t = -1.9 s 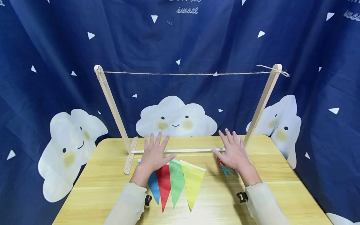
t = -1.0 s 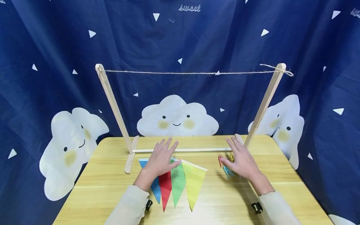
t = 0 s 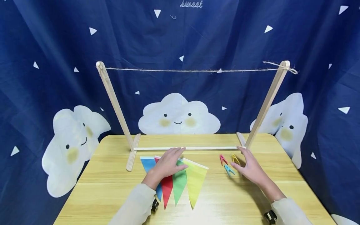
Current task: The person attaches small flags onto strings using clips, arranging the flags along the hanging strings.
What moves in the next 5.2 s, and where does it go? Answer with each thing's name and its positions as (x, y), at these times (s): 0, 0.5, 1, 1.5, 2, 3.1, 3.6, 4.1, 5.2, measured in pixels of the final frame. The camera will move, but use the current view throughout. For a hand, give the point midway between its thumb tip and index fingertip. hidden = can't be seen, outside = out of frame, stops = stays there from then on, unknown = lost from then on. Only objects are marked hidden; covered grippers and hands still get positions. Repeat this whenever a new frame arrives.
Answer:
yellow triangular flag: (195, 179) (195, 179) (195, 179) (195, 179) (195, 179) (196, 180) (197, 180) (199, 177) (197, 168)
left hand: (185, 157) (187, 160) (189, 161) (189, 162) (189, 161) (187, 166) (189, 165) (190, 163) (189, 157)
right hand: (234, 156) (238, 163) (239, 169) (238, 173) (239, 174) (239, 175) (240, 176) (241, 175) (242, 166)

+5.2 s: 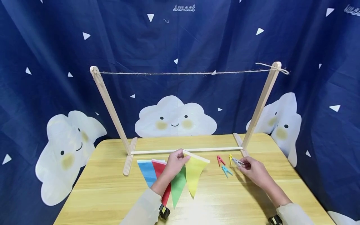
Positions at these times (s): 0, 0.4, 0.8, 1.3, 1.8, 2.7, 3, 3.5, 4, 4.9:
yellow triangular flag: (195, 170) (196, 166) (198, 160) (202, 153) (205, 144) (213, 132) (216, 128) (219, 120) (225, 112) (237, 104)
gray clothespin: (238, 162) (239, 157) (241, 150) (244, 141) (247, 132) (254, 115) (257, 109) (260, 98) (264, 89) (271, 70)
left hand: (186, 159) (187, 156) (189, 152) (192, 146) (195, 138) (204, 125) (206, 120) (211, 108) (216, 99) (227, 90)
right hand: (239, 166) (240, 159) (242, 152) (245, 144) (250, 136) (259, 117) (262, 111) (266, 98) (270, 87) (277, 67)

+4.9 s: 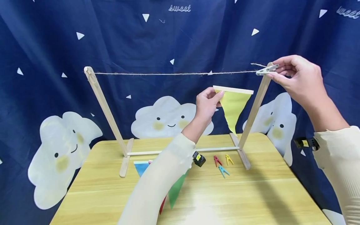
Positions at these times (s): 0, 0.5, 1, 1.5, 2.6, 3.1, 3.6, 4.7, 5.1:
yellow triangular flag: (233, 104) (237, 98) (243, 95) (245, 93) (248, 91) stops
gray clothespin: (266, 70) (265, 62) (265, 60) (262, 63) (259, 68) stops
left hand: (223, 91) (228, 85) (233, 83) (234, 81) (237, 78) stops
right hand: (272, 68) (271, 59) (270, 57) (267, 58) (264, 61) (262, 63) (261, 62) stops

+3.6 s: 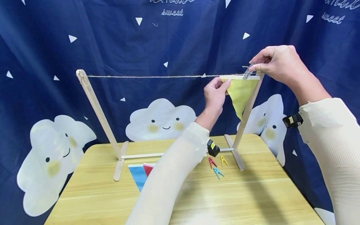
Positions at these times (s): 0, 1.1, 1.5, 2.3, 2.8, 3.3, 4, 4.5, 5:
left hand: (230, 79) (231, 79) (231, 79) (231, 80) (223, 80) (213, 84) (203, 95) (192, 112) (186, 126)
right hand: (252, 65) (251, 67) (250, 67) (248, 67) (249, 66) (255, 66) (248, 92) (234, 115) (225, 131)

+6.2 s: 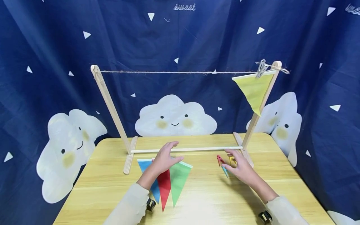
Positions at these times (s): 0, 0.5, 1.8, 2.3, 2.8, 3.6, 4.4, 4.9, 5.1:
green triangular flag: (179, 178) (179, 178) (179, 178) (179, 175) (180, 175) (180, 175) (180, 171) stops
left hand: (180, 150) (176, 157) (174, 160) (173, 161) (173, 161) (174, 163) (176, 159) stops
right hand: (223, 158) (223, 166) (225, 174) (226, 175) (226, 175) (226, 175) (227, 175) (227, 172) (227, 169)

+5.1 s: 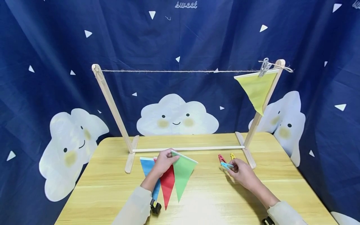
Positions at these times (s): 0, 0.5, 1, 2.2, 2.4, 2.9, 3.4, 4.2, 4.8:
green triangular flag: (183, 170) (183, 167) (184, 160) (186, 141) (187, 138) (189, 133) (193, 128) (196, 117) (198, 108)
light blue clothespin: (227, 166) (228, 161) (227, 154) (230, 130) (229, 125) (230, 115) (230, 106) (233, 89) (232, 76)
left hand: (178, 156) (175, 156) (174, 151) (176, 132) (177, 128) (179, 123) (183, 117) (187, 106) (187, 98)
right hand: (229, 169) (229, 163) (229, 156) (232, 131) (232, 127) (233, 116) (234, 106) (238, 87) (236, 74)

